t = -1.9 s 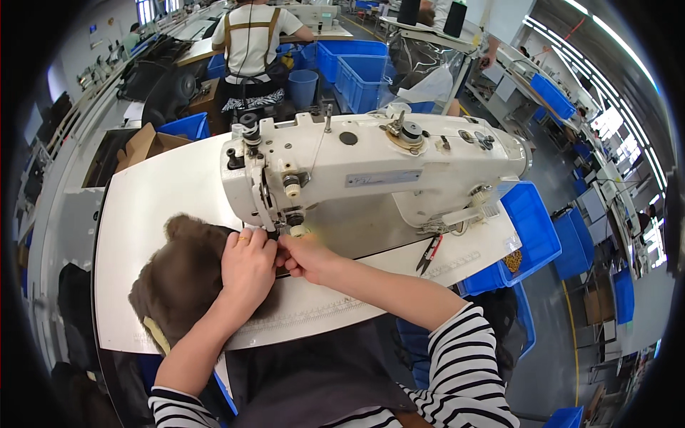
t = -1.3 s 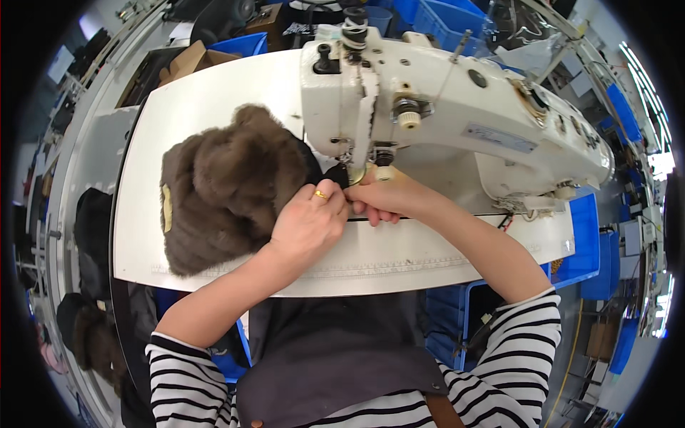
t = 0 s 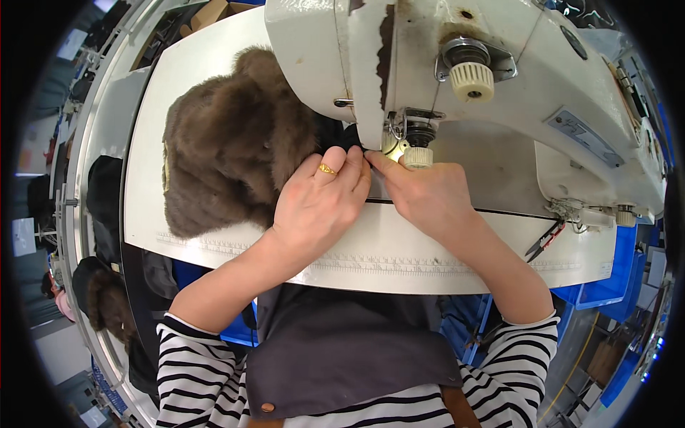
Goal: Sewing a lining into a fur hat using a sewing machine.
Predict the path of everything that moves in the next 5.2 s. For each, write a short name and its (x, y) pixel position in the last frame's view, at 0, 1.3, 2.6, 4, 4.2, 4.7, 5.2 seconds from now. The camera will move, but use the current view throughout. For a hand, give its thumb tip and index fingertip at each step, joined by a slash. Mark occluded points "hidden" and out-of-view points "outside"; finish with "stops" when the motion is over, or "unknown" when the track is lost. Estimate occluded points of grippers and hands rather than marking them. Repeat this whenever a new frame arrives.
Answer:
brown fur hat with black lining: (244, 144) (271, 146) (324, 202) (232, 171) (233, 170) (236, 170) (240, 174)
left hand: (347, 189)/(356, 159) (310, 100)/(323, 92) (358, 148)/(365, 137) (350, 155)/(345, 142) (350, 153)/(348, 141) (344, 151)/(339, 141) (335, 160)/(340, 137)
right hand: (388, 177)/(372, 156) (406, 161)/(383, 138) (419, 154)/(396, 132) (419, 181)/(404, 166) (408, 182)/(397, 163) (376, 183)/(365, 162) (373, 211)/(359, 181)

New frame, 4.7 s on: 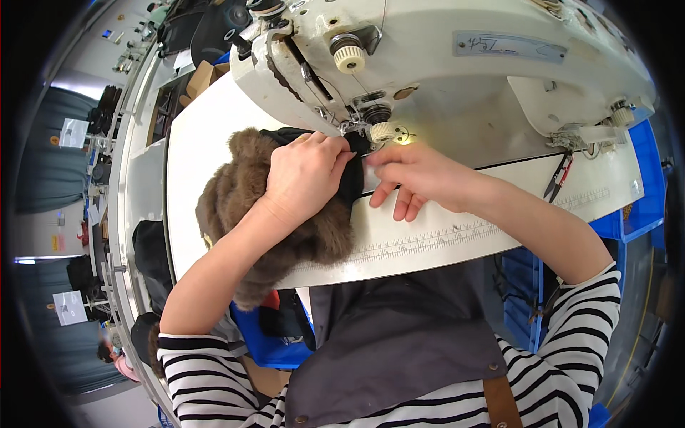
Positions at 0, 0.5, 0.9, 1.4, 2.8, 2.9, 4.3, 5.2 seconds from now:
left hand: (347, 158)/(340, 151) (343, 168)/(341, 148) (345, 165)/(351, 144) (342, 158)/(345, 148) (337, 158)/(325, 153) (334, 151)/(331, 143) (344, 153)/(342, 147) (355, 170)/(359, 164)
right hand: (378, 175)/(370, 163) (383, 198)/(369, 180) (368, 172)/(355, 175) (358, 153)/(349, 162) (376, 157)/(368, 161) (361, 154)/(356, 162) (357, 145)/(357, 156) (395, 176)/(379, 157)

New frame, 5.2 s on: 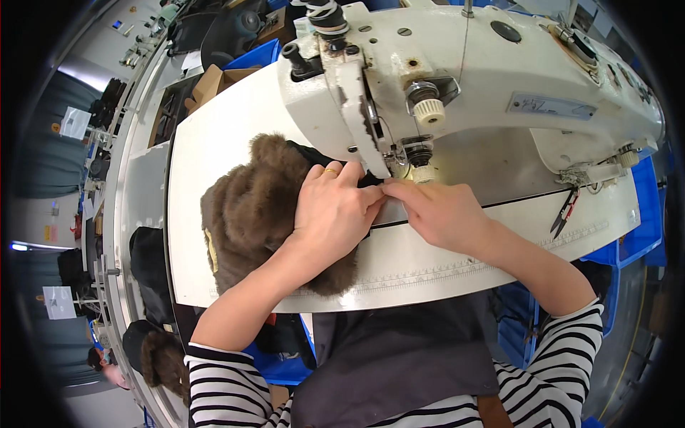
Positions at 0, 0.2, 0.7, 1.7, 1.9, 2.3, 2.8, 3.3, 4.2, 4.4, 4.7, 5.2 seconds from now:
brown fur hat with black lining: (273, 212) (272, 215) (277, 220) (281, 224) (281, 219) (284, 220) (279, 218) (284, 232) (280, 226) stops
left hand: (373, 199)/(377, 193) (354, 185)/(358, 176) (368, 188)/(359, 178) (371, 184)/(365, 180) (369, 184)/(359, 181) (370, 186)/(368, 180) (371, 192)/(376, 182) (364, 194)/(370, 184) (365, 185)/(366, 178) (366, 189)/(366, 184) (363, 190)/(364, 184) (367, 184)/(368, 176)
right hand: (412, 207)/(398, 187) (412, 211)/(393, 196) (405, 216)/(398, 202) (405, 219)/(398, 205) (405, 219)/(398, 205) (407, 217)/(397, 203) (409, 216)/(394, 207) (406, 220)/(396, 205) (401, 218)/(389, 198) (401, 220)/(389, 200) (403, 218)/(390, 197) (402, 215)/(390, 191)

